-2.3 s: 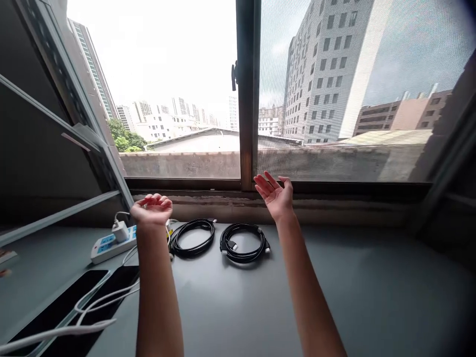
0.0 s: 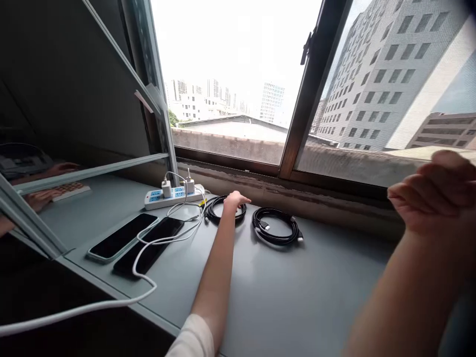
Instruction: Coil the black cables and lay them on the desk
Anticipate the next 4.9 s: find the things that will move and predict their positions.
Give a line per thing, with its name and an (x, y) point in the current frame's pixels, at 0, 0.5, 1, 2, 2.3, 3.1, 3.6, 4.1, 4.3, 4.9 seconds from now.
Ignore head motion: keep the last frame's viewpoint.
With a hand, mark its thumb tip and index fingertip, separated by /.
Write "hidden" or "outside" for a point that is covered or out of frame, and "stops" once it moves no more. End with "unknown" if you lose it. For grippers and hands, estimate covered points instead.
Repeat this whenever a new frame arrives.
black HDMI cable: (223, 209) (223, 209) (216, 185) (273, 167) (278, 169) (310, 160) (282, 169) (282, 164) (282, 165) (270, 178)
left hand: (252, 204)/(243, 206) (247, 206)/(243, 206) (224, 166)/(226, 172) (288, 126)/(288, 152) (296, 126)/(292, 151) (278, 112)/(283, 141) (290, 136)/(296, 138) (302, 128)/(308, 144) (306, 123)/(313, 149) (299, 141)/(303, 147)

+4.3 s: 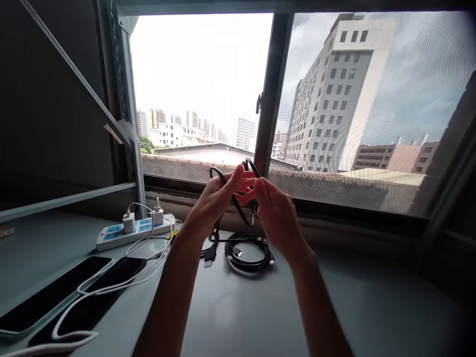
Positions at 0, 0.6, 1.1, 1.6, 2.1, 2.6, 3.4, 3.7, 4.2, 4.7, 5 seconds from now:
black HDMI cable: (237, 195) (229, 207) (203, 193) (209, 198) (208, 197) (207, 197) (237, 213) (234, 207) (238, 198) (245, 198) (244, 202)
left hand: (248, 164)/(259, 181) (248, 176)/(255, 179) (216, 174)/(230, 172) (216, 177)/(230, 174) (220, 179)/(233, 174) (219, 177)/(229, 174) (256, 183)/(259, 169) (238, 179)/(254, 180) (186, 157)/(196, 174) (177, 153)/(189, 172) (160, 160)/(172, 173)
right hand: (255, 181)/(239, 189) (234, 199)/(232, 216) (310, 173)/(287, 178) (324, 182)/(319, 196) (326, 179)/(317, 196) (320, 183)/(309, 197) (244, 198)/(230, 206) (266, 180)/(257, 187) (322, 182)/(304, 176) (339, 181)/(317, 162) (381, 181)/(336, 167)

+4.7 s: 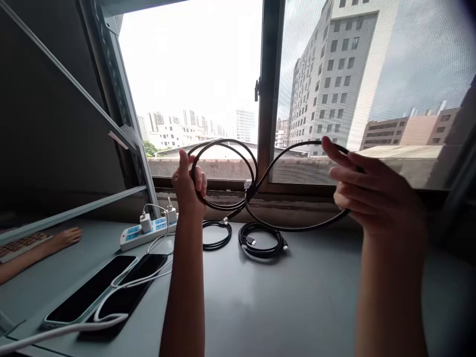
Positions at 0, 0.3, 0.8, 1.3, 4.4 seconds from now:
black HDMI cable: (254, 186) (254, 191) (266, 203) (273, 190) (232, 201)
left hand: (182, 150)/(197, 167) (167, 160)/(180, 170) (171, 166)/(178, 176) (163, 164)/(175, 183) (175, 166)/(194, 182)
right hand: (350, 158)/(325, 142) (395, 153)/(346, 145) (430, 147)/(373, 138) unknown

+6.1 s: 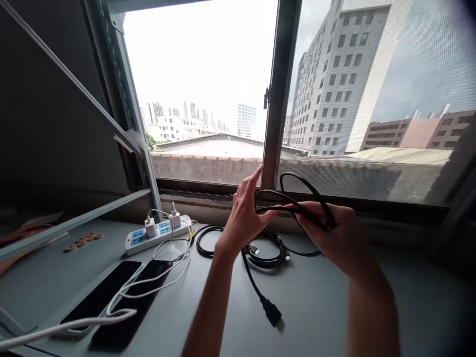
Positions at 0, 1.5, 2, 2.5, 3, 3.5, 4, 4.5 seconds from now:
black HDMI cable: (292, 210) (309, 203) (287, 187) (289, 197) (277, 201) (283, 202) (261, 198) (271, 204)
left hand: (279, 209)/(268, 169) (295, 208)/(306, 228) (255, 184)/(260, 188) (257, 190)/(262, 185) (260, 184)/(261, 186) (277, 192)/(277, 199) (245, 184)/(240, 177) (247, 178)/(241, 199)
right hand: (297, 213)/(287, 211) (330, 203)/(343, 238) (300, 181)/(314, 205) (299, 192)/(318, 162) (299, 188)/(296, 171) (295, 184)/(303, 174) (274, 202)/(282, 209) (287, 195)/(279, 218)

